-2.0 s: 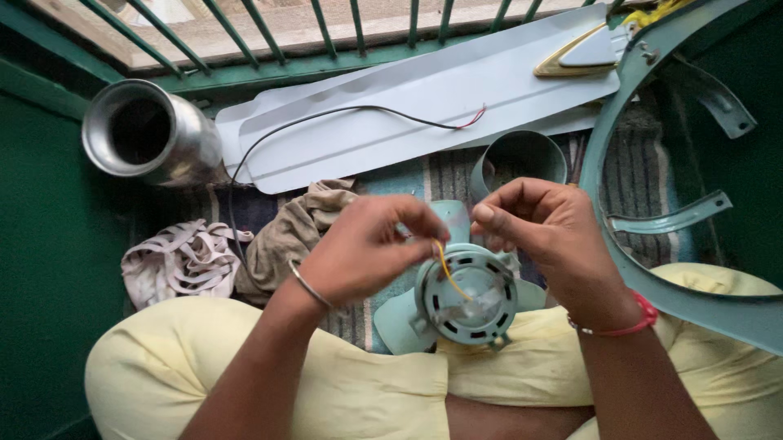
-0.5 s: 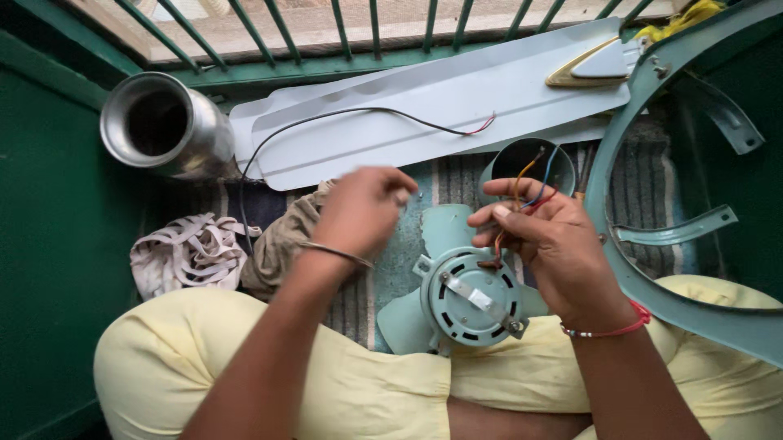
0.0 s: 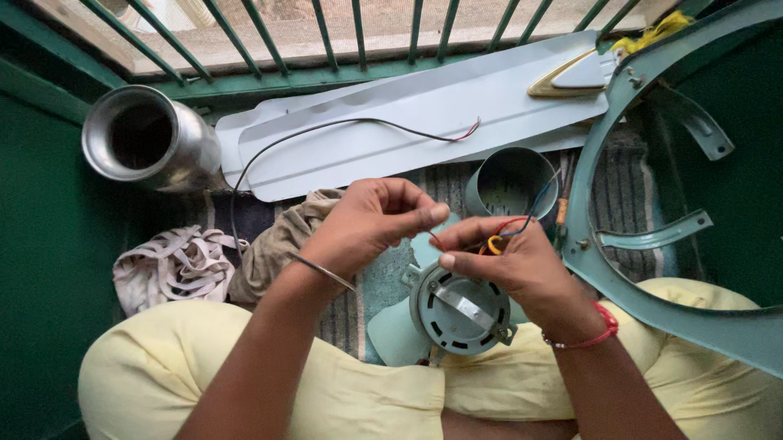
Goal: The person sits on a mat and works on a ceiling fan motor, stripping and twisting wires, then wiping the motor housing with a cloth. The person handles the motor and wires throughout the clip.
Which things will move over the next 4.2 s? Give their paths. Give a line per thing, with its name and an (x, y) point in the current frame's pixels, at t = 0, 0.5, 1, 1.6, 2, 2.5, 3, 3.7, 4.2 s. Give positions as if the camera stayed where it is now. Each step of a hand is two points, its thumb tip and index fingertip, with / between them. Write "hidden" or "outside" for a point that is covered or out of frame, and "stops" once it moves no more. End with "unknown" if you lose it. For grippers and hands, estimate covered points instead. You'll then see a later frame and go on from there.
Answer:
black two-core cable: (234, 198) (242, 180) (233, 189) (234, 186) (237, 186) (236, 188) (238, 187) (250, 187) (250, 188)
bunch of coloured motor wires: (499, 241) (507, 224) (518, 219) (523, 239) (518, 245) (512, 249) (514, 265) (516, 272) (517, 273)
left hand: (439, 211)/(429, 220) (439, 205)/(429, 212) (436, 220)/(431, 215) (423, 206)/(425, 201) (440, 211)/(439, 208) (447, 211)/(450, 208) (454, 202)/(453, 207) (464, 208)/(465, 211) (468, 214)/(463, 217)
right hand: (447, 261)/(440, 244) (467, 224)/(458, 232) (470, 224)/(472, 232) (523, 263)/(525, 210) (550, 256)/(555, 229) (518, 205)/(509, 198) (483, 214)/(472, 220) (481, 217)/(468, 202) (483, 214)/(470, 208)

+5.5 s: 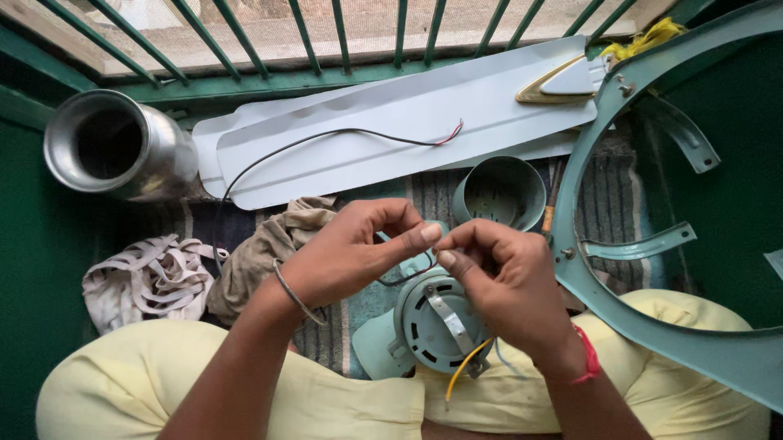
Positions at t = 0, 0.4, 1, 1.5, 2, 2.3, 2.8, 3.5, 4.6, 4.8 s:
bunch of coloured motor wires: (489, 339) (478, 344) (485, 341) (489, 335) (490, 332) (503, 332) (498, 331) (471, 342) (486, 332) (476, 341)
left hand: (436, 235)/(422, 253) (434, 257)/(421, 260) (436, 268)/(423, 261) (434, 261)/(432, 254) (435, 261)/(429, 255) (434, 273)/(433, 263) (431, 252)/(415, 258) (428, 249)/(429, 247) (443, 254)/(429, 250) (436, 246)/(427, 257)
right hand: (443, 257)/(443, 252) (445, 252)/(447, 253) (441, 260)/(443, 257) (444, 259)/(446, 257) (434, 262)/(441, 266) (434, 273)/(441, 278) (438, 254)/(441, 257) (444, 247)/(445, 249) (452, 245)/(454, 242) (453, 241)/(452, 244)

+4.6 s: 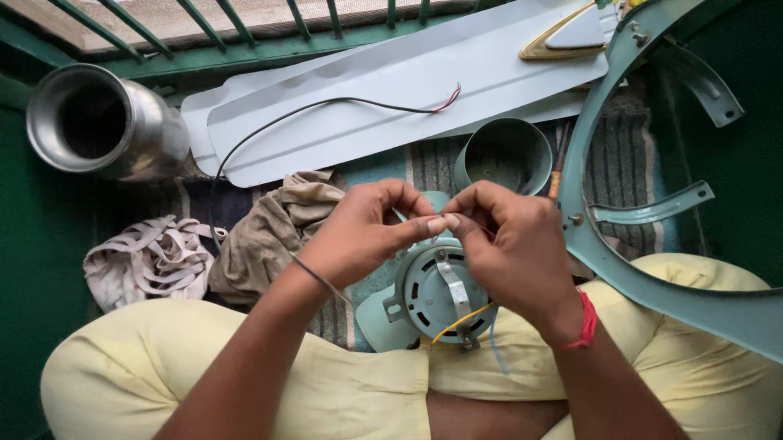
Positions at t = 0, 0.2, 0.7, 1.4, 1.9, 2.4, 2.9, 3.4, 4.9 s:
black two-core cable: (217, 178) (217, 179) (218, 179) (218, 182) (224, 190) (220, 192) (211, 194) (211, 194) (198, 193)
bunch of coloured motor wires: (491, 306) (481, 315) (490, 307) (478, 312) (484, 318) (481, 318) (474, 328) (474, 327) (488, 312)
left hand: (445, 227)/(431, 224) (437, 219)/(429, 231) (442, 222)/(430, 217) (430, 210)/(420, 231) (427, 220)/(424, 228) (431, 223)/(420, 235) (411, 247)/(404, 249) (410, 251)/(404, 250) (418, 230)/(409, 236)
right hand: (454, 218)/(456, 214) (454, 212)/(454, 215) (444, 218)/(450, 215) (448, 216)/(449, 216) (446, 225)/(445, 226) (448, 224)/(446, 225) (424, 246)/(424, 241) (425, 248)/(427, 242) (424, 231)/(430, 232)

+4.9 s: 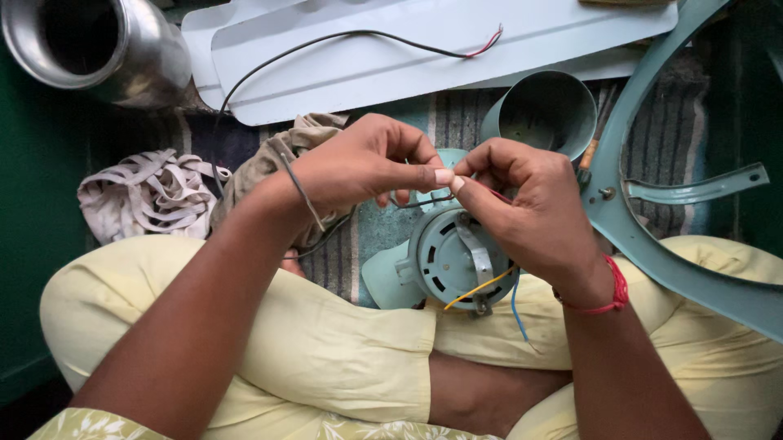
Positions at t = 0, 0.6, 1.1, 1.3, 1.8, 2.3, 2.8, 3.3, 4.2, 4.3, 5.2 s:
left hand: (447, 180)/(435, 188) (446, 171)/(435, 184) (438, 189)/(433, 186) (435, 189)/(430, 186) (434, 181)/(430, 189) (436, 182)/(428, 191) (441, 199)/(426, 187) (439, 202)/(431, 205) (426, 214)/(423, 217) (427, 215)/(423, 218) (425, 206)/(425, 213)
right hand: (453, 181)/(459, 184) (456, 178)/(460, 176) (452, 184)/(456, 180) (450, 187)/(453, 183) (450, 188)/(452, 187) (450, 188)/(453, 184) (454, 191)/(447, 199) (452, 198)/(448, 204) (445, 210)/(444, 212) stops

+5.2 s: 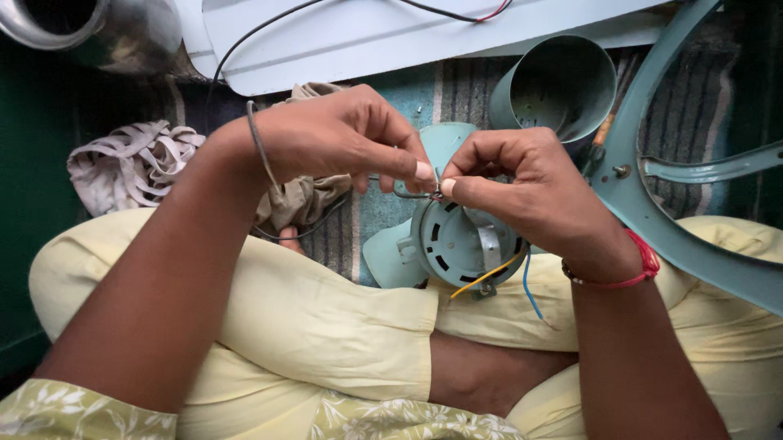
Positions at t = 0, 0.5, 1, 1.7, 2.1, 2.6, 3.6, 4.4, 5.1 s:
black two-core cable: (214, 83) (205, 82) (208, 81) (202, 81) (197, 78) stops
bunch of coloured motor wires: (521, 254) (523, 251) (517, 255) (534, 243) (496, 267) (530, 247) (516, 249) (517, 257) (511, 258)
left hand: (424, 181)/(425, 189) (432, 181)/(425, 176) (443, 155)/(436, 169) (455, 149)/(441, 139) (435, 154)/(431, 168) (442, 156)/(435, 147) (450, 160)/(449, 137) (442, 164)/(442, 153) (448, 157)/(449, 150)
right hand: (450, 188)/(445, 189) (449, 174)/(446, 186) (453, 160)/(454, 160) (464, 156)/(457, 159) (449, 162)/(456, 162) (459, 164)/(456, 165) (463, 147)/(465, 149) (457, 169)/(458, 158) (457, 159)/(459, 156)

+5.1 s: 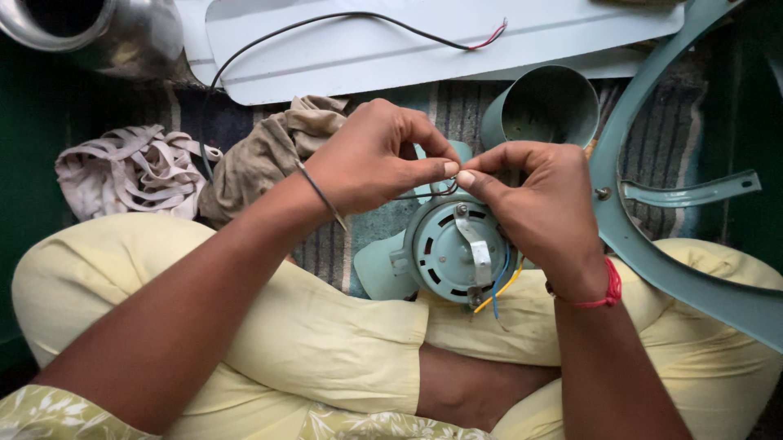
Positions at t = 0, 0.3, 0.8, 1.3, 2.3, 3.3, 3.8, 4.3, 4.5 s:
bunch of coloured motor wires: (510, 271) (513, 269) (516, 273) (524, 271) (510, 270) (531, 263) (546, 276) (529, 250) (531, 246)
left hand: (453, 171)/(454, 165) (454, 174)/(455, 169) (444, 193)/(436, 180) (448, 177)/(441, 159) (466, 186)/(462, 176) (459, 177)/(451, 186) (457, 174)/(455, 172) (456, 175)/(451, 168) (454, 178)/(461, 169)
right hand: (461, 173)/(462, 171) (464, 175)/(472, 174) (452, 190)/(455, 179) (456, 185)/(461, 180) (463, 176)/(483, 172) (458, 183)/(470, 179) (464, 178)/(475, 174) (543, 318)/(506, 262) (530, 299)/(510, 279)

